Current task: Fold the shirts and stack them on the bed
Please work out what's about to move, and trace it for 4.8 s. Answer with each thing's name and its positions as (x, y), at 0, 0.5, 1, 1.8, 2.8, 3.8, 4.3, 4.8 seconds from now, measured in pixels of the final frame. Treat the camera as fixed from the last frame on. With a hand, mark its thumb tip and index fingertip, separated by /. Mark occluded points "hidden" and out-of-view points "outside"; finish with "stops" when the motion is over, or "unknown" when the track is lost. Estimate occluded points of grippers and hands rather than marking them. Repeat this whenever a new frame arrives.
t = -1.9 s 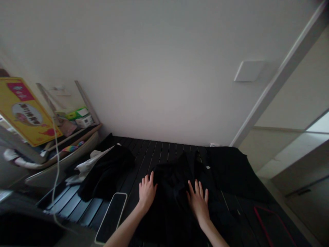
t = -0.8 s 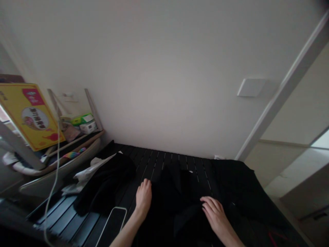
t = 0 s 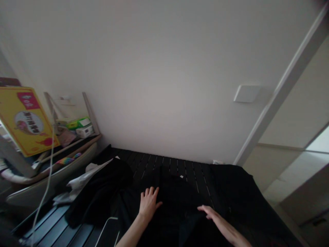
black T-shirt: (175, 214) (171, 210) (160, 187) (170, 194) (174, 209) (173, 237) (175, 245) (181, 246)
left hand: (158, 202)/(158, 188) (149, 190)/(149, 192) (115, 151)/(112, 150) (159, 179)/(158, 170) (157, 189)/(159, 178) (120, 241)/(130, 219) (126, 192)/(127, 182) (141, 166)/(142, 156)
right hand: (205, 209)/(198, 208) (207, 202)/(204, 200) (199, 164)/(198, 158) (201, 182)/(204, 178) unknown

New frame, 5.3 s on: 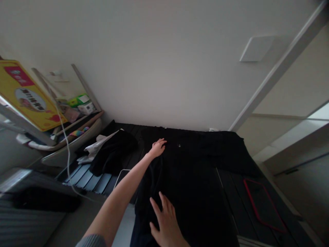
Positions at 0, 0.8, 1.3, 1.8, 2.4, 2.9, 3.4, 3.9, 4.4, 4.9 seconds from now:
black T-shirt: (182, 178) (178, 177) (175, 170) (172, 163) (169, 161) (167, 160) (171, 161) (172, 162) (172, 163) (175, 166)
left hand: (164, 146)/(167, 141) (156, 153)/(155, 149) (158, 154)/(156, 146) (158, 154)/(155, 145) (158, 155)/(155, 145) (157, 154)/(152, 143) (158, 153)/(152, 143) (158, 153)/(153, 144) (158, 153)/(153, 143) (162, 155)/(159, 145)
right hand: (155, 220)/(151, 200) (166, 229)/(167, 231) (167, 145)/(167, 145) (157, 132)/(158, 131) (163, 128)/(161, 128) (145, 127)/(147, 125) (158, 127)/(160, 125) (165, 133)/(168, 129) (166, 132)/(165, 128) (178, 138)/(180, 134)

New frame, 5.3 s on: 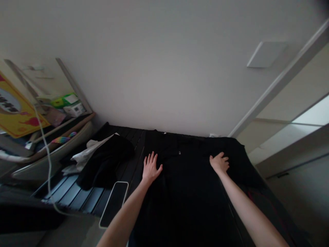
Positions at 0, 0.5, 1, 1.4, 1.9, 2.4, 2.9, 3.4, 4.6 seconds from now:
black T-shirt: (184, 182) (185, 184) (165, 183) (160, 181) (162, 183) (165, 199) (167, 219) (168, 222) (167, 195)
left hand: (161, 165)/(158, 155) (161, 198)/(162, 182) (169, 204)/(170, 190) (167, 202)/(169, 191) (168, 204)/(170, 191) (163, 225)/(167, 207) outside/(149, 235) outside (149, 212)/(147, 193)
right hand: (212, 156)/(223, 153) (210, 147)/(211, 146) (148, 146)/(148, 145) (156, 155)/(158, 147) (171, 187)/(169, 175) (198, 237)/(194, 225) outside outside (187, 206)/(188, 187)

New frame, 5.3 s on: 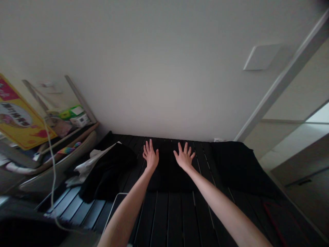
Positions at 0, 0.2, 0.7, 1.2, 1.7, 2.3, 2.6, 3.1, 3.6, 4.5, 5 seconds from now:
black T-shirt: (170, 168) (168, 169) (168, 169) (182, 175) (241, 157) (241, 165) (242, 168) (240, 166) stops
black T-shirt with small chest logo: (107, 170) (107, 170) (107, 170) (107, 170) (107, 170) (107, 170) (107, 170) (115, 169) (181, 204) (171, 191) (192, 203)
left hand: (157, 150)/(151, 141) (161, 161)/(159, 154) (156, 163)/(154, 156) (173, 169)/(176, 162) (232, 170)/(238, 152) (171, 175)/(168, 163) (122, 171)/(122, 162) (119, 170)/(123, 165) (171, 163)/(173, 162) (184, 209)/(185, 201) unknown
right hand: (175, 151)/(180, 144) (174, 161)/(179, 153) (178, 161)/(180, 154) (194, 165)/(187, 157) (260, 153)/(257, 143) (230, 175)/(234, 167) (229, 175)/(233, 169) (228, 177)/(234, 171) (221, 178)/(222, 170) (201, 196)/(191, 189) (217, 172)/(212, 171)

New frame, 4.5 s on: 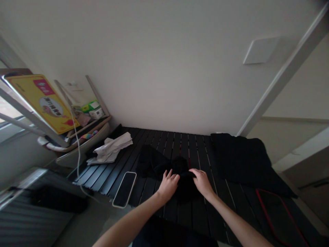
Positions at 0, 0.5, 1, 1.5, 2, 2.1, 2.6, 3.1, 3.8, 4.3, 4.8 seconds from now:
black T-shirt with small chest logo: (170, 172) (186, 180) (180, 173) (177, 170) (173, 170) (174, 171) (164, 169) (169, 165) (171, 163) (172, 160) (170, 156)
right hand: (194, 177)/(187, 171) (208, 155)/(206, 156) (193, 166)/(194, 158) (187, 169)/(189, 158) (180, 159)/(178, 150) (179, 159)/(177, 151) unknown

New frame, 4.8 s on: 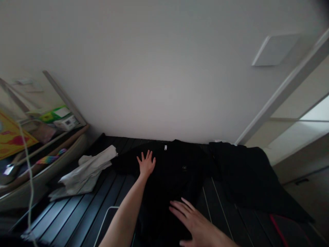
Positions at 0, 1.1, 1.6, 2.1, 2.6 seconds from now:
black T-shirt with small chest logo: (169, 182) (175, 209) (176, 213) (180, 237) (183, 229)
left hand: (155, 158)/(153, 152) (138, 215)/(139, 214) outside outside outside
right hand: outside/(169, 210) outside outside outside outside

